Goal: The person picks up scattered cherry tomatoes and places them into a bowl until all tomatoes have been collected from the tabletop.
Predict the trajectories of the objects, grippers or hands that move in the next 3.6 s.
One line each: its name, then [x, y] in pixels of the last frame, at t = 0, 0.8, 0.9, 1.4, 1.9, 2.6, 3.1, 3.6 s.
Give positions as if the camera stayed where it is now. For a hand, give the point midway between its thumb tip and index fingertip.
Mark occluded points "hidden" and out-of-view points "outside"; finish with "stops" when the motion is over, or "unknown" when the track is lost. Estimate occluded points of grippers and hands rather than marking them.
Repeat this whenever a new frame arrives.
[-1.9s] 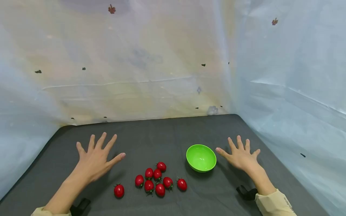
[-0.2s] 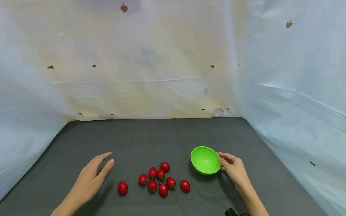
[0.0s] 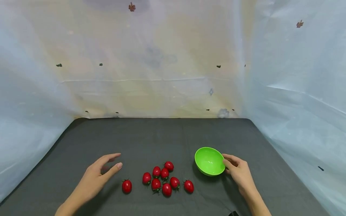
red cherry tomato: [126, 187] [126, 187] [126, 187] [126, 187] [126, 187] [129, 185] [129, 175] [155, 159]
left hand: [117, 160] [125, 177] [126, 178] [126, 182] [128, 185] [130, 185] [129, 174] [156, 159]

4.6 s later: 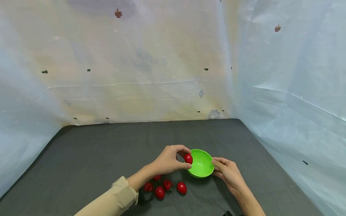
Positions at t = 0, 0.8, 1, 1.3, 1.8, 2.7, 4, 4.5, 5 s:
red cherry tomato: [188, 159] [199, 167] stops
left hand: [189, 161] [191, 161] [185, 159] [162, 159] [137, 168] [135, 175] [137, 182] stops

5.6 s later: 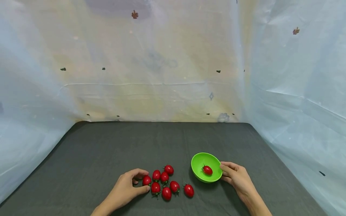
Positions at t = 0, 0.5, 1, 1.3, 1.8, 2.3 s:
red cherry tomato: [146, 181] [146, 179] [146, 176] [145, 175] [144, 171] [145, 172]
left hand: [148, 182] [148, 179] [148, 176] [147, 175] stops

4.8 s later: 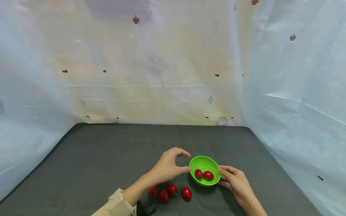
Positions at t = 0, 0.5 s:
left hand: [189, 163] [168, 166]

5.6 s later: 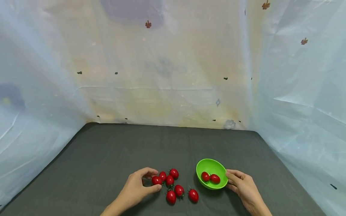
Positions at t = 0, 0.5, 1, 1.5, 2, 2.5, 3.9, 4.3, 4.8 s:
red cherry tomato: [156, 181] [157, 181] [157, 180] [166, 178] [186, 168] [200, 164] [212, 181] stops
left hand: [158, 181] [158, 181] [158, 180] [168, 178] [188, 169] [202, 165] [203, 166] [182, 161] [166, 165]

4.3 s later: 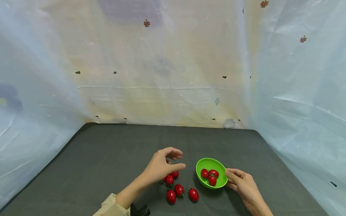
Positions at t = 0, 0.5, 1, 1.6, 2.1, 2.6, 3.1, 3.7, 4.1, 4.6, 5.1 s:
left hand: [182, 161] [165, 164] [163, 164] [160, 166] [160, 167] [161, 174] [162, 178] [162, 179] [162, 180] [162, 176] [162, 172]

